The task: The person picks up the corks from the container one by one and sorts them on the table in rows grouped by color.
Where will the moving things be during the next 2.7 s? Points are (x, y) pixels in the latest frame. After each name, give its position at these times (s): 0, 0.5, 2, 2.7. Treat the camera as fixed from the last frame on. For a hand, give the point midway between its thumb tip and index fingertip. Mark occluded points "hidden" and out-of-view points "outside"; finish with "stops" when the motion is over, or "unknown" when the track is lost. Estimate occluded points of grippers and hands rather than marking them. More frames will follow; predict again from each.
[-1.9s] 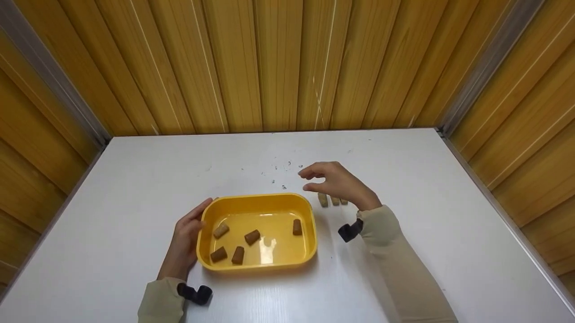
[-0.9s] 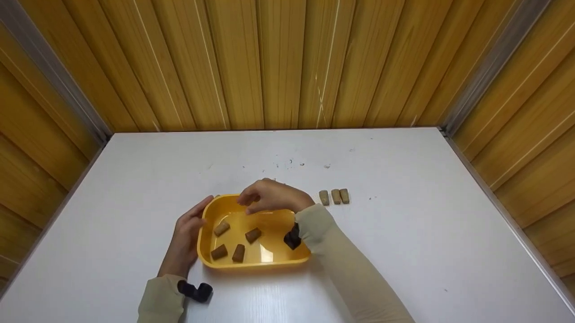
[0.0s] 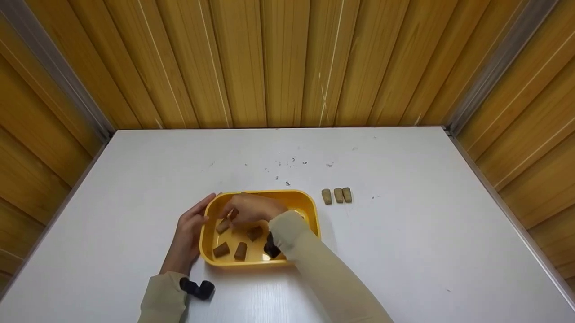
light tan cork: (224, 226) (228, 227) (254, 206) (281, 188)
right hand: (230, 228) (233, 231) (257, 209) (284, 187)

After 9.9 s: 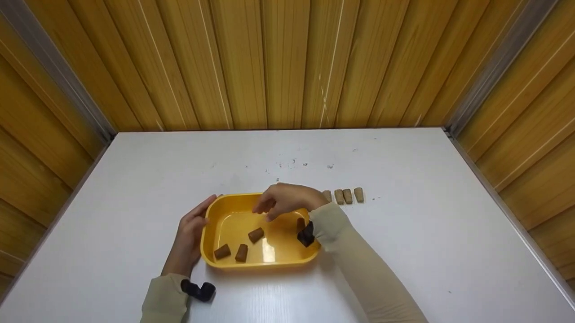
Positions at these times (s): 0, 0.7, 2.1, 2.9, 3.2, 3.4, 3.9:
dark brown cork: (256, 235) (255, 236) (258, 229) (270, 210) (276, 204) (283, 198) (304, 190)
right hand: (265, 219) (256, 236) (261, 234) (275, 217) (280, 210) (286, 205) (307, 195)

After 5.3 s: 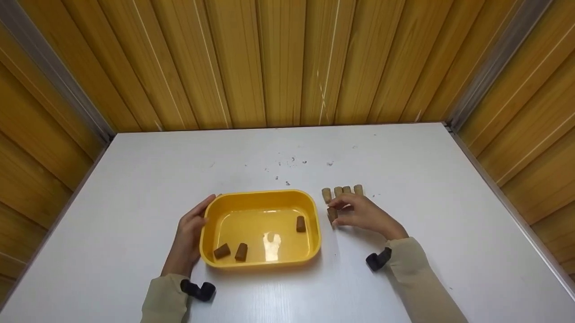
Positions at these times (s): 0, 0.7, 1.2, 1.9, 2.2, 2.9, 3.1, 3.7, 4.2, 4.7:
right hand: (335, 219) (335, 220) (335, 220) (335, 217) (335, 212) (321, 209) (315, 210) (301, 224) (306, 229) (308, 231)

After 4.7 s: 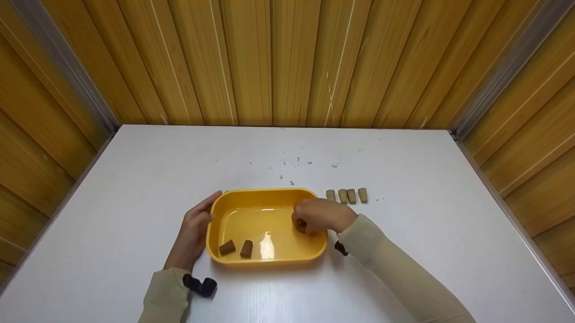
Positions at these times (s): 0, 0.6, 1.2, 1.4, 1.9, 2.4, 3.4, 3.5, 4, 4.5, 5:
dark brown cork: (301, 224) (298, 220) (300, 211) (304, 206) (318, 201) (336, 199) (348, 211) (348, 213) stops
right hand: (311, 232) (300, 230) (301, 218) (303, 213) (320, 208) (339, 205) (350, 216) (350, 218) stops

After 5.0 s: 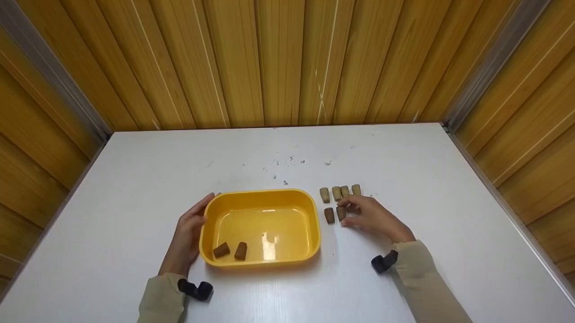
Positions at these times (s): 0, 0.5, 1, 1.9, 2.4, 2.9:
right hand: (345, 218) (344, 219) (344, 218) (343, 215) (341, 204) (328, 199)

